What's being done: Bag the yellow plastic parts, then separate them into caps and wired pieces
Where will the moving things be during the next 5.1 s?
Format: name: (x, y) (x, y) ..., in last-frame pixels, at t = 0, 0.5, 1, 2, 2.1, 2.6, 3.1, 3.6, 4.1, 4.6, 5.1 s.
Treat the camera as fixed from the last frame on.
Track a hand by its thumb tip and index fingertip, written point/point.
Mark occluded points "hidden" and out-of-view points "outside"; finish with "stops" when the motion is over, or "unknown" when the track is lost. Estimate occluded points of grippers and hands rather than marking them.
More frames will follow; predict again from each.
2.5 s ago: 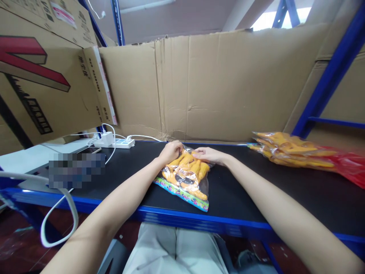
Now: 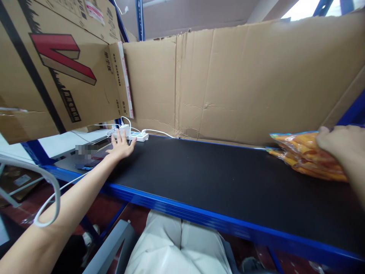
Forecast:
clear plastic bag with colorful header: (308, 147) (308, 148) (314, 145) (316, 148) (313, 148) (249, 153) (204, 152) (207, 147) (212, 136) (223, 122) (213, 114)
bunch of yellow plastic parts: (310, 148) (310, 148) (316, 146) (317, 149) (316, 149) (246, 151) (205, 153) (207, 149) (214, 142) (220, 150) (220, 150)
left hand: (136, 137)/(124, 130) (140, 132)/(129, 124) (183, 154)/(183, 150) (184, 154)/(184, 149) (184, 154)/(184, 149) (185, 154)/(185, 144) (187, 152)/(189, 149) (197, 145)/(195, 145) (200, 133)/(201, 135) (204, 114)/(204, 116) (183, 103)/(194, 112)
right hand: (321, 122)/(336, 128) (309, 121)/(318, 121) (235, 155)/(231, 155) (304, 146)/(316, 140) (305, 147)/(314, 141) (246, 154)/(248, 148) (222, 157)/(216, 147) (221, 150)/(215, 149) (223, 129)/(224, 131) (237, 105)/(235, 109) (246, 97)/(229, 106)

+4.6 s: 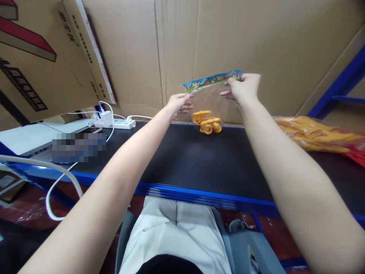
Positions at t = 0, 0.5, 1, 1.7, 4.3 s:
clear plastic bag with colorful header: (212, 99) (199, 86) (177, 109) (191, 113) (137, 115)
left hand: (192, 92)/(193, 95) (166, 78)/(181, 90) (166, 113)/(170, 115) (169, 112)/(167, 122) (150, 133)/(154, 128)
right hand: (228, 79)/(226, 84) (237, 61)/(218, 77) (206, 111)/(206, 115) (209, 109)/(208, 118) (263, 109)/(272, 101)

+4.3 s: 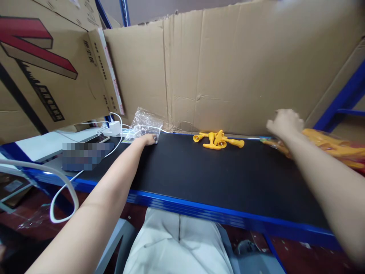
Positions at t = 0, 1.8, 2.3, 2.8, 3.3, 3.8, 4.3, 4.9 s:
clear plastic bag with colorful header: (317, 140) hidden (295, 105) (207, 125) (195, 139) (196, 133) (204, 135) (197, 126)
bunch of yellow plastic parts: (318, 141) hidden (291, 103) (205, 124) (193, 140) (196, 134) (202, 136) (197, 132)
left hand: (155, 142)/(158, 137) (158, 143)/(160, 140) (186, 139)/(186, 131) (193, 132)/(192, 122) (179, 145)/(183, 139) (179, 129)/(181, 129) (190, 129)/(191, 131) (186, 128)/(186, 127)

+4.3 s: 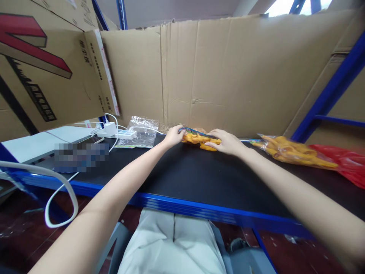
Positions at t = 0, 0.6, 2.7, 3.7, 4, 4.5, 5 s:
clear plastic bag with colorful header: (198, 137) (192, 129) (194, 131) (193, 142) (188, 147) (196, 135) (209, 125)
left hand: (186, 130)/(186, 133) (181, 130)/(182, 129) (179, 127)/(177, 134) (176, 127)/(176, 134) (171, 127)/(169, 133) (183, 133)/(178, 123) (192, 146)/(207, 135)
right hand: (208, 142)/(206, 137) (204, 120)/(206, 122) (208, 128)/(207, 132) (209, 131)/(208, 134) (204, 134)/(206, 138) (212, 127)/(211, 134) (224, 126)/(221, 127)

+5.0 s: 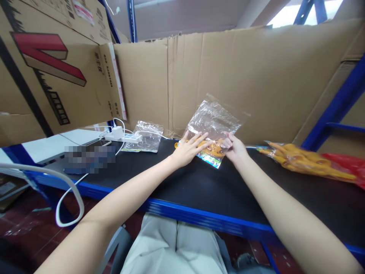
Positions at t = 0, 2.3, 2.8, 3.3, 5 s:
clear plastic bag with colorful header: (213, 131) (147, 137) (143, 138) stops
clear plastic bag with colorful header: (301, 158) (301, 158) (300, 158) (298, 158) (196, 139)
bunch of yellow plastic parts: (302, 158) (302, 158) (300, 158) (298, 159) (196, 140)
left hand: (196, 152)/(211, 141) (158, 151)/(163, 149) (176, 149)/(177, 148) (187, 149)/(185, 148) (188, 133)/(187, 131)
right hand: (228, 133)/(226, 134) (265, 146)/(279, 143) unknown

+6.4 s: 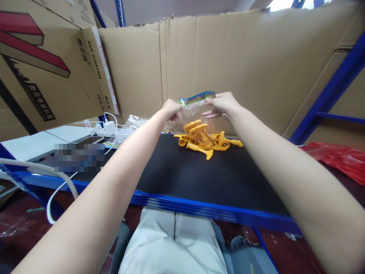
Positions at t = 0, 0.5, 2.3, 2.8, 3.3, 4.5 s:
clear plastic bag with colorful header: (196, 113) (194, 101) (198, 129) (188, 139) (190, 147) (210, 116)
bunch of yellow plastic parts: (196, 131) (201, 152) stops
left hand: (184, 107)/(182, 108) (176, 82)/(180, 88) (181, 126)/(178, 135) (171, 125)/(170, 132) unknown
right hand: (203, 93)/(205, 96) (207, 72)/(204, 77) (215, 121)/(219, 129) (203, 129)/(206, 134) (204, 131)/(206, 133) (224, 124)/(223, 125)

